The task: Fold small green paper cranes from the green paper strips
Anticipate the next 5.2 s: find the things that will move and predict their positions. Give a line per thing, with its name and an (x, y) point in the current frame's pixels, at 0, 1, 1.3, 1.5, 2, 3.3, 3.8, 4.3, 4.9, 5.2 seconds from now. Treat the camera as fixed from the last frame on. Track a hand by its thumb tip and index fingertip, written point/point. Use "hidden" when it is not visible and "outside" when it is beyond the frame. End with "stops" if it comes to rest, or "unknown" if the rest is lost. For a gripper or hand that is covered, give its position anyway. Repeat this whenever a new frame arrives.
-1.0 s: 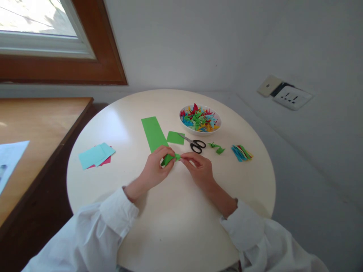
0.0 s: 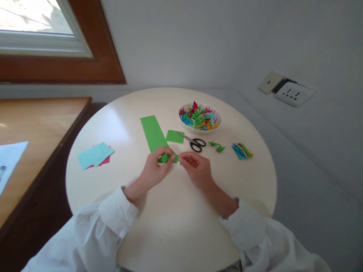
left hand: (175, 156)/(174, 157) (174, 156)/(173, 155) (174, 157)/(173, 155) (174, 157)/(173, 155) (173, 158)/(176, 155) (173, 157)/(175, 153) (174, 158)/(176, 153) (175, 159)/(178, 152) (175, 158)/(177, 150) (174, 158)/(176, 153)

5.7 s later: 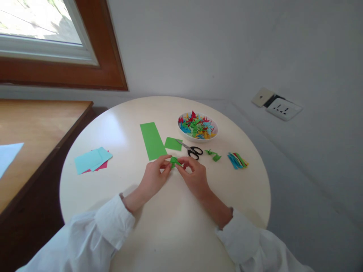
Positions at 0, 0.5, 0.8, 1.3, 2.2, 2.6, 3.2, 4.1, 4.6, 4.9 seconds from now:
small green paper crane: (174, 162) (175, 161) (175, 162) (176, 161) (178, 168) (177, 166) (177, 168) stops
left hand: (171, 165)/(173, 158) (174, 164)/(173, 158) (174, 165)/(174, 158) (175, 164)/(171, 159) (172, 165)/(175, 166) (172, 162)/(172, 164) (173, 164)/(174, 163) (176, 166)/(175, 167) (174, 164)/(173, 167) (175, 165)/(176, 165)
right hand: (177, 164)/(176, 162) (179, 164)/(174, 163) (178, 165)/(172, 163) (180, 164)/(178, 163) (178, 164)/(177, 166) (177, 167)/(185, 147) (174, 170)/(179, 168) stops

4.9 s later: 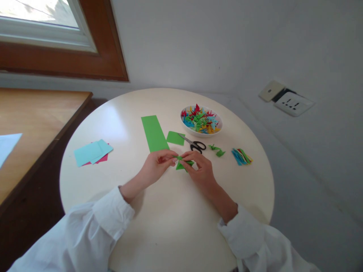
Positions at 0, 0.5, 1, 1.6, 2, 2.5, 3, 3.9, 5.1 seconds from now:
left hand: (178, 160)/(179, 160) (178, 161)/(178, 164) (177, 160)/(177, 163) (181, 160)/(177, 159) (181, 157)/(177, 157) (182, 158)/(176, 158) (181, 156)/(176, 157) (182, 158)/(181, 156) (184, 164)/(182, 158)

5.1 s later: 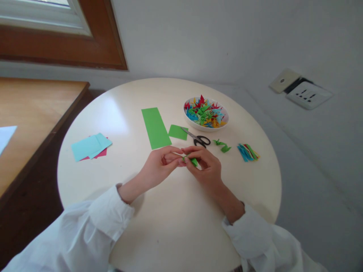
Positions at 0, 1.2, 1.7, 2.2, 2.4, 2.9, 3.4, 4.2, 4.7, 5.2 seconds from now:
small green paper crane: (190, 160) (180, 152) (175, 155) (174, 157) (172, 158) stops
left hand: (188, 161)/(185, 154) (179, 153)/(176, 148) (182, 158)/(181, 148) (182, 159)/(181, 156) (180, 158)/(180, 157) (181, 155)/(179, 156) (179, 155)/(176, 157) stops
right hand: (185, 160)/(185, 161) (186, 155)/(183, 154) (186, 156)/(181, 155) (189, 157)/(184, 158) (187, 158)/(183, 159) (185, 157)/(184, 159) (183, 158)/(183, 159) (183, 159)/(184, 161) (183, 156)/(185, 158) (182, 157)/(186, 158)

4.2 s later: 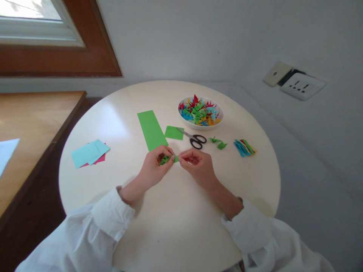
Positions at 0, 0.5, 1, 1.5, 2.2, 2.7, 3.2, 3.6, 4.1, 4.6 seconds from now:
small green paper crane: (167, 159) (166, 158) (167, 158) (167, 157) (167, 158) (169, 156) (170, 155) (170, 154) (174, 152) (174, 152)
left hand: (175, 157)/(171, 161) (175, 157)/(171, 159) (174, 156)/(171, 158) (174, 155)/(170, 157) (175, 156)/(171, 157) (175, 158)/(176, 152) (176, 158)/(177, 151) (175, 155)/(175, 150) (170, 151)/(172, 150) (170, 151)/(171, 150)
right hand: (179, 159)/(181, 160) (179, 156)/(182, 158) (178, 157)/(182, 158) (179, 155)/(183, 154) (178, 156)/(180, 152) (177, 155)/(180, 151) (176, 156)/(177, 151) (177, 154)/(179, 150) (176, 157)/(177, 150) (178, 156)/(180, 145)

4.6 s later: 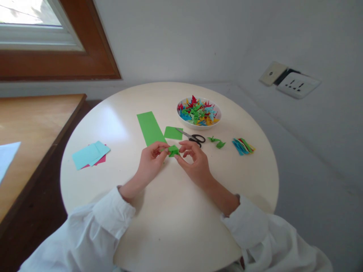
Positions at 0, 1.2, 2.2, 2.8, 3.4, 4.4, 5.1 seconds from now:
small green paper crane: (174, 151) (183, 154) (182, 155) stops
left hand: (169, 150)/(170, 149) (171, 151)/(172, 146) (175, 153)/(174, 154) (177, 155)/(175, 156) (175, 157)/(174, 159) (173, 160)/(172, 162) (175, 159)/(172, 158)
right hand: (177, 155)/(179, 145) (180, 154)/(180, 153) (177, 151)/(177, 153) (178, 153)/(178, 155) (178, 153)/(179, 155) (177, 156)/(179, 159) (178, 155)/(180, 158)

